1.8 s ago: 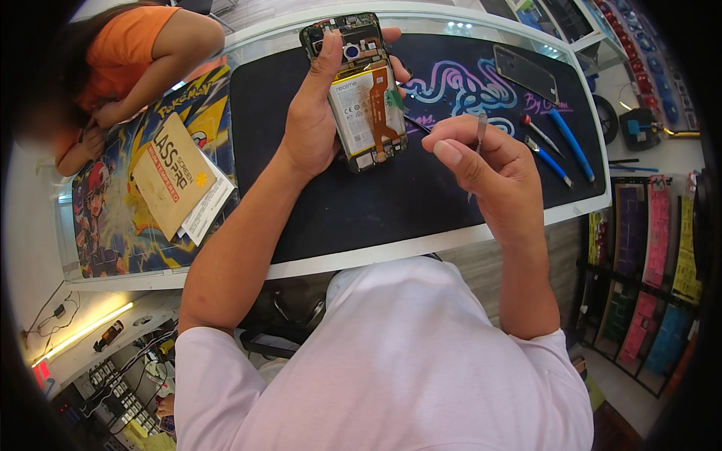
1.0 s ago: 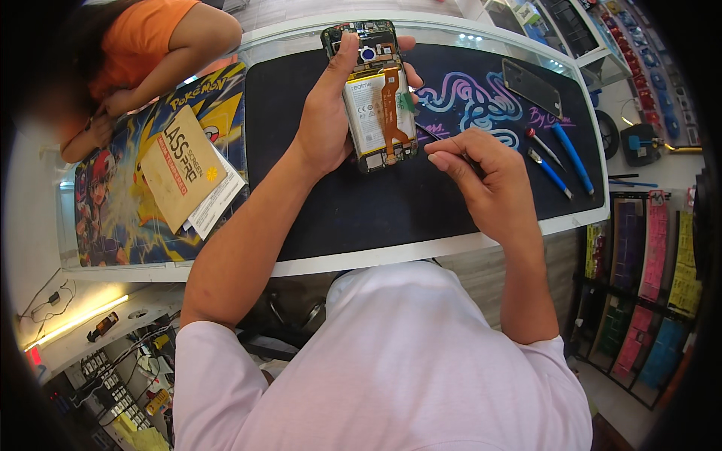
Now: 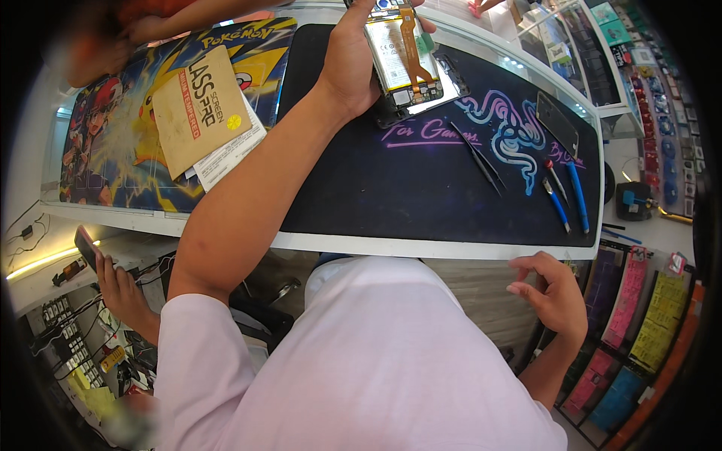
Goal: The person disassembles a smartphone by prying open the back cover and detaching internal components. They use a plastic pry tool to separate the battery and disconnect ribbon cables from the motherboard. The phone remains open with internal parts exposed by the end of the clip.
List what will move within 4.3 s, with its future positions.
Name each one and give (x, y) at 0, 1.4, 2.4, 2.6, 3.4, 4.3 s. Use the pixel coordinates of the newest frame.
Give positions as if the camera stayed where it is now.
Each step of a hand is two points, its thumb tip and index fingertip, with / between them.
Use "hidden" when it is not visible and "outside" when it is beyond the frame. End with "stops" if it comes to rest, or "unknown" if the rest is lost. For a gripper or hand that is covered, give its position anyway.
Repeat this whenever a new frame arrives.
opened smartphone with exposed battery: (399, 52) (418, 51) (421, 60) (416, 63) (412, 64) (421, 65)
thin flat pry tool: hidden hidden hidden (488, 112) (461, 87) (465, 81)
left hand: outside/(421, 4) outside/(443, 17) (402, 0)/(451, 29) (395, 1)/(450, 30) outside/(450, 28) outside/(458, 30)
right hand: (514, 285)/(520, 283) (503, 128)/(507, 129) (498, 123)/(506, 127) (462, 108)/(470, 84) (435, 112)/(445, 98) (457, 91)/(462, 90)

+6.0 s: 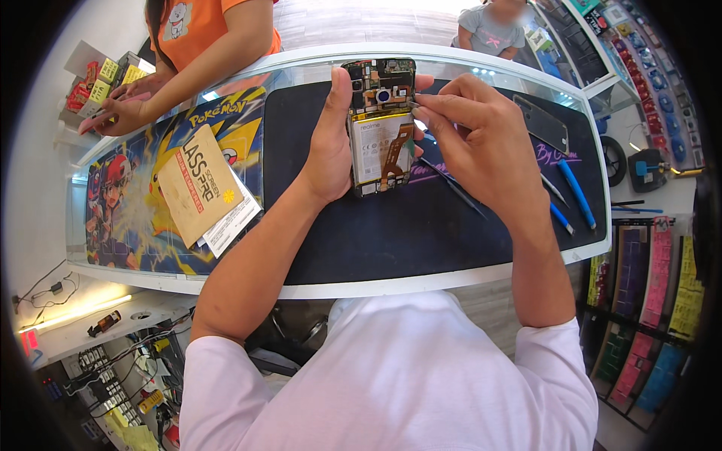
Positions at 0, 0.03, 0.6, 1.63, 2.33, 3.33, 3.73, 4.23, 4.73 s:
thin flat pry tool: (422, 106) (422, 106) (421, 101) (442, 114) (429, 127) (430, 113) (413, 110) (412, 116) (417, 121)
left hand: (325, 63)/(422, 80) (326, 63)/(422, 80) (318, 55)/(424, 78) (322, 59)/(426, 82) (320, 53)/(420, 71) (330, 57)/(421, 74) (322, 63)/(406, 72) (322, 67)/(399, 79) (322, 72)/(399, 81)
right hand: (427, 112)/(422, 100) (427, 112)/(422, 100) (423, 109)/(418, 102) (429, 115)/(423, 101) (407, 147)/(423, 119) (413, 111)/(412, 101) (404, 116)/(410, 106) (404, 121)/(414, 112) (404, 121)/(412, 113)

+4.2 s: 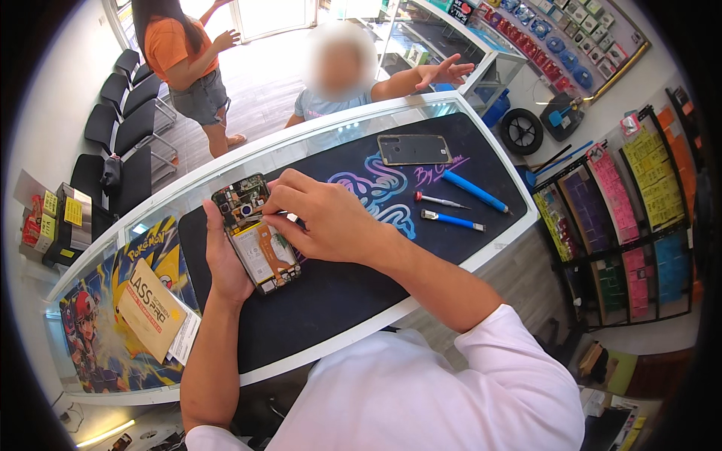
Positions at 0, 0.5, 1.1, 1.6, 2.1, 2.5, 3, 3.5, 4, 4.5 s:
thin flat pry tool: (276, 215) (283, 217) (293, 211) (293, 209) (288, 217) (287, 217) (292, 211) stops
left hand: (201, 201)/(262, 185) (203, 204)/(263, 186) (212, 197)/(280, 182) (213, 196)/(281, 184) (208, 201)/(274, 188) (210, 201)/(277, 190) (213, 195)/(283, 184) stops
right hand: (271, 222)/(277, 212) (273, 221)/(276, 213) (280, 217)/(281, 209) (286, 217)/(283, 209) (282, 225)/(282, 215) (283, 224)/(282, 214) (283, 217)/(284, 209) stops

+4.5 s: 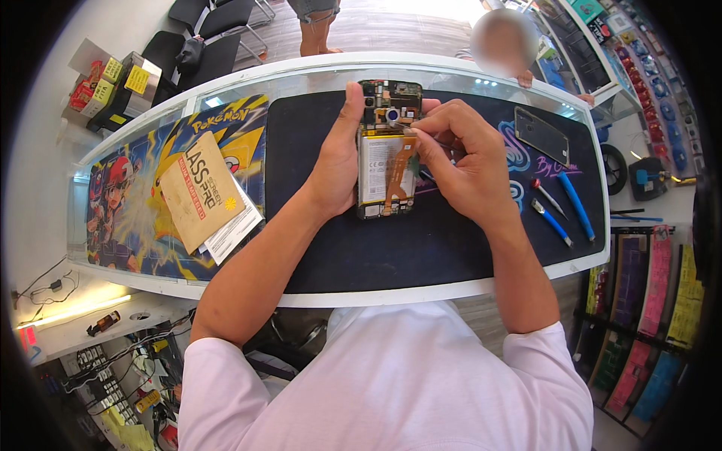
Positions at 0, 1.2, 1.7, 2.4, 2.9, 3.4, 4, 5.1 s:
opened smartphone with exposed battery: (388, 150) (398, 114) (432, 170) (426, 164) (415, 136) (409, 126) (402, 127) (392, 119)
thin flat pry tool: (431, 139) (481, 110) (496, 112) (489, 112) (487, 109) (470, 112) (471, 114) (462, 122)
left hand: (344, 79)/(426, 103) (293, 68)/(395, 70) (424, 184)/(422, 134) (415, 128)/(425, 129) (387, 100)/(405, 99) (375, 91)/(399, 89) (406, 114)/(406, 93) (394, 108)/(391, 87)
right hand: (417, 137)/(422, 134) (450, 104)/(434, 112) (458, 111)/(456, 136) (452, 105)/(448, 125) (457, 105)/(442, 125) (440, 117)/(429, 122) (436, 122)/(432, 107) (441, 123)/(436, 104)

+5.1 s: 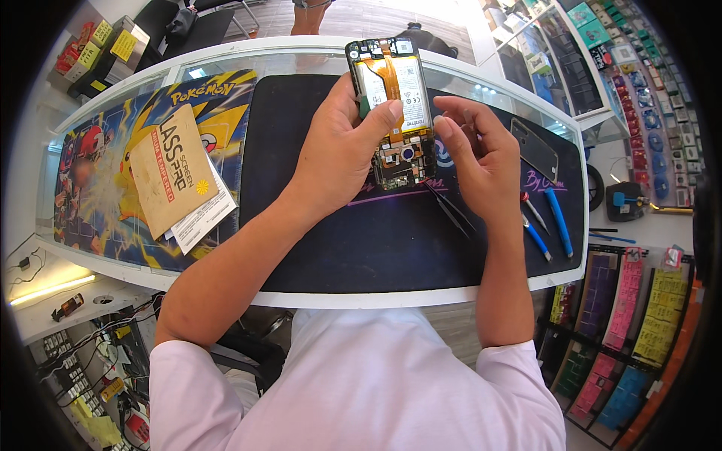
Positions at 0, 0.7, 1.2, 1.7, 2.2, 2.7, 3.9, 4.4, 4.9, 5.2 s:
opened smartphone with exposed battery: (394, 113) (369, 82) (370, 86) (369, 83) (370, 84) (374, 87) (394, 100) (392, 96) (394, 102) (401, 107)
thin flat pry tool: (465, 126) (431, 121) (425, 121) (423, 115) (426, 115) (428, 117) (429, 113) hidden hidden hidden
left hand: (399, 101)/(396, 78) (372, 80)/(370, 45) (372, 84)/(368, 45) (373, 83)/(367, 43) (373, 75)/(370, 45) (376, 85)/(374, 51) (396, 105)/(391, 76) (400, 121)/(386, 90) (399, 113)/(394, 82) (406, 128)/(398, 92)
right hand: (443, 124)/(440, 104) (433, 135)/(431, 121) (426, 139)/(427, 122) (422, 135)/(423, 116) (423, 131)/(423, 105) (423, 130)/(423, 90) (425, 113)/(430, 106) (423, 114)/(436, 104) (428, 108)/(435, 93) (437, 105)/(442, 100)

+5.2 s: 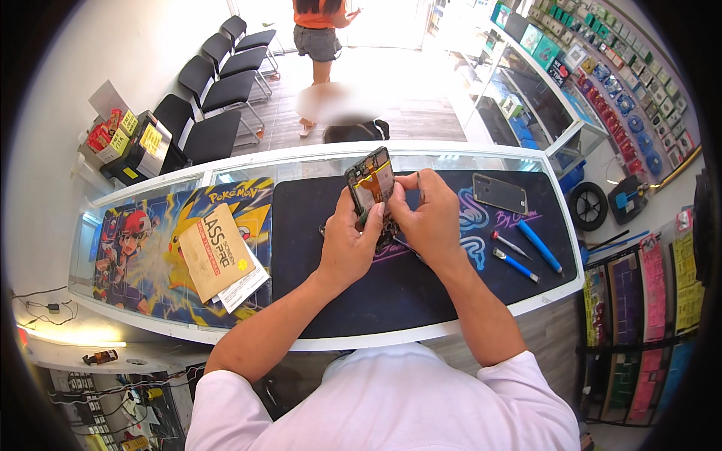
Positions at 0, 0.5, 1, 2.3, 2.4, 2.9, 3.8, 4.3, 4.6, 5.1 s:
opened smartphone with exposed battery: (373, 194) (379, 192) (377, 198) (378, 196) (377, 199) (376, 204) (392, 230) stops
thin flat pry tool: hidden hidden hidden (385, 209) (382, 209) (433, 175) (440, 196) (420, 189) stops
left hand: (378, 208)/(370, 183) (381, 209)/(373, 186) (379, 205)/(374, 183) (347, 184)/(381, 179) (357, 184)/(382, 179) (353, 187)/(373, 173) (386, 218)/(397, 200) (388, 219)/(402, 205) stops
right hand: (398, 186)/(401, 181) (399, 187)/(406, 184) (397, 187)/(399, 177) (375, 211)/(381, 194) (372, 213)/(378, 200) (417, 177)/(416, 185) (424, 201)/(425, 186) (426, 198)/(417, 180) (435, 200)/(425, 185) (429, 198)/(422, 187)

